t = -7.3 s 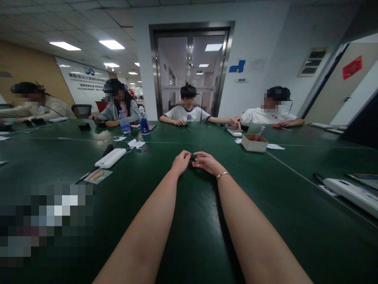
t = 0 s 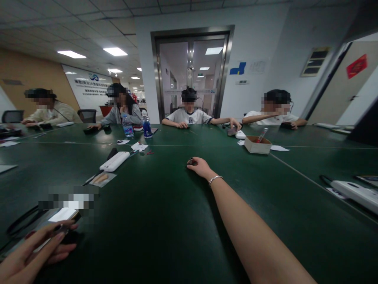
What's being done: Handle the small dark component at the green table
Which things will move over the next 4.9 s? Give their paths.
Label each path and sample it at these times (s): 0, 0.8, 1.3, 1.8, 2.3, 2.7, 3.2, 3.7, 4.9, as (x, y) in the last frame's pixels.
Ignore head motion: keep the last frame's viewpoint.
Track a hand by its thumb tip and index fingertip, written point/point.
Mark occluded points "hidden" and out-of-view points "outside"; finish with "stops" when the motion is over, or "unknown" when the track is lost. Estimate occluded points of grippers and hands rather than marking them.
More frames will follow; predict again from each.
small silver metal piece: hidden hidden (92, 183) (159, 165) (186, 158) (191, 158) stops
right hand: (187, 167)/(188, 164) (188, 166)/(189, 163) (189, 162)/(189, 161) (194, 164)/(191, 162) (195, 162)/(194, 158) (198, 158)/(199, 156) stops

